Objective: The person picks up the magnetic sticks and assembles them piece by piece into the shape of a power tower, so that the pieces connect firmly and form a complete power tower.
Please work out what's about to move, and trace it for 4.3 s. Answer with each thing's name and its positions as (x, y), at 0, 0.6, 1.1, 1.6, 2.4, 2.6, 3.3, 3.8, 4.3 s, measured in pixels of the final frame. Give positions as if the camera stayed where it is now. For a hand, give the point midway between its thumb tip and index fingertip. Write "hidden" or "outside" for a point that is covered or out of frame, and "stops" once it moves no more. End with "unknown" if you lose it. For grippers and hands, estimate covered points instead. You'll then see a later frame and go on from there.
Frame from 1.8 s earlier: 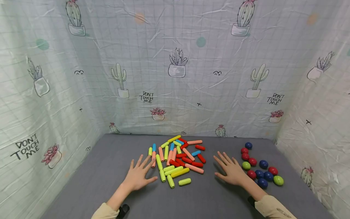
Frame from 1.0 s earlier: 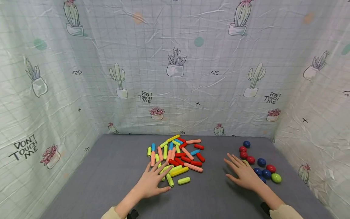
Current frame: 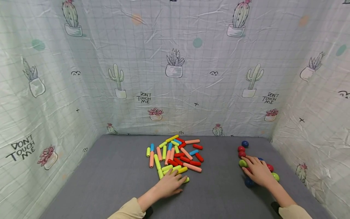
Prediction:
short lime-green magnetic stick: (186, 180) (186, 181) (186, 181) (186, 182) (188, 177) (189, 177) (194, 175) stops
lime-green magnetic ball: (243, 163) (241, 163) (241, 163) (240, 164) (231, 164) (223, 166) (200, 175) (200, 176) (200, 178)
left hand: (184, 185) (183, 183) (183, 183) (183, 183) (185, 179) (186, 179) (190, 179) stops
right hand: (242, 164) (239, 164) (240, 164) (239, 164) (229, 165) (220, 168) (197, 176) (197, 178) (196, 180)

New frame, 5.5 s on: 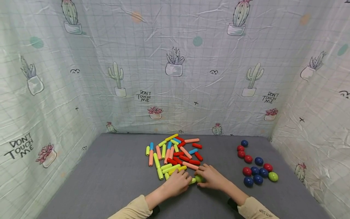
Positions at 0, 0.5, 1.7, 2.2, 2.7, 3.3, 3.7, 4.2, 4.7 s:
short lime-green magnetic stick: (193, 181) (193, 183) (195, 185) (195, 185) (195, 185) (195, 185) (195, 185) (195, 185) (199, 186)
short red magnetic stick: (172, 161) (172, 161) (172, 161) (175, 162) (175, 161) (178, 161) (186, 167) (194, 173) (194, 176)
left hand: (188, 185) (188, 186) (170, 163) (170, 162) (170, 161) (174, 161) (182, 169) (191, 175) (191, 178)
right hand: (195, 182) (195, 183) (200, 181) (200, 180) (200, 180) stops

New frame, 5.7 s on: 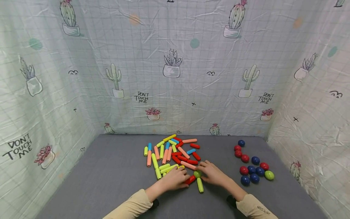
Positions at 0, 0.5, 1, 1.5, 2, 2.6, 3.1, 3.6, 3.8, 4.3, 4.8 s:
short lime-green magnetic stick: (200, 185) (200, 184) (200, 184) (199, 184) (195, 180) (194, 176) stops
short red magnetic stick: (190, 180) (190, 180) (190, 182) (188, 186) (191, 189) stops
red magnetic ball: (244, 170) (244, 170) (244, 170) (244, 170) (244, 170) (243, 170) (223, 166) (202, 170) (202, 171) stops
left hand: (187, 184) (186, 185) (194, 176) (192, 178) (186, 183) stops
right hand: (197, 175) (196, 175) (202, 173) (230, 170) (246, 169) (243, 171) (221, 168) (201, 173) (201, 174) (199, 169) (192, 163)

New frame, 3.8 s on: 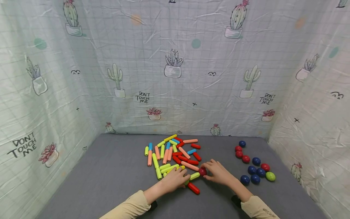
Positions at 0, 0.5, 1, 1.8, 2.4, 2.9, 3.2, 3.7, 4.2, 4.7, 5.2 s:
short red magnetic stick: (194, 189) (193, 189) (194, 189) (194, 188) (194, 189) (198, 187) (200, 187) (203, 187) stops
short red magnetic stick: (197, 156) (197, 156) (195, 156) (196, 156) (209, 163) (211, 171) (210, 171) stops
left hand: (186, 185) (185, 184) (185, 184) (186, 184) (186, 184) (189, 185) (191, 185) (194, 187) (196, 180) (196, 169) (196, 168)
right hand: (201, 174) (199, 169) (193, 163) (192, 163) (205, 165) (208, 171) (208, 172) (210, 174) stops

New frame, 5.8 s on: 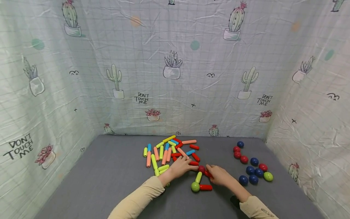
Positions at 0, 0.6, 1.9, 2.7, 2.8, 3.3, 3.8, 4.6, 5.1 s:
short lime-green magnetic stick: (199, 177) (199, 177) (198, 181) (191, 181) (191, 181) (193, 180) stops
lime-green magnetic ball: (195, 187) (195, 187) (196, 193) (188, 192) (188, 192) hidden hidden hidden hidden
short red magnetic stick: (206, 187) (206, 187) (206, 191) (198, 192) stops
short red magnetic stick: (208, 174) (209, 174) (208, 177) (203, 180) stops
dark blue magnetic ball: (243, 181) (243, 181) (243, 181) (243, 181) (243, 181) (241, 179) (210, 189) (206, 195) (205, 193)
left hand: (194, 168) (193, 168) (196, 195) (188, 194) (188, 194) (194, 194) stops
right hand: (208, 176) (209, 177) (207, 178) (235, 180) (239, 182) (238, 181) (207, 190) (202, 183) (198, 183)

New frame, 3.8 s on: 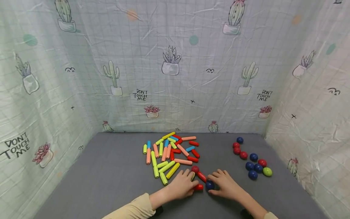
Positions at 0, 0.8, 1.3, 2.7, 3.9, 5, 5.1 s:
short red magnetic stick: (199, 187) (198, 189) (198, 187) (194, 186) (193, 182) stops
dark blue magnetic ball: (210, 186) (205, 191) (205, 190) (200, 192) stops
left hand: (195, 189) (194, 190) (194, 188) (192, 185) (170, 165) (165, 161) (166, 160)
right hand: (207, 187) (202, 179) (198, 180) (201, 185) (203, 177) stops

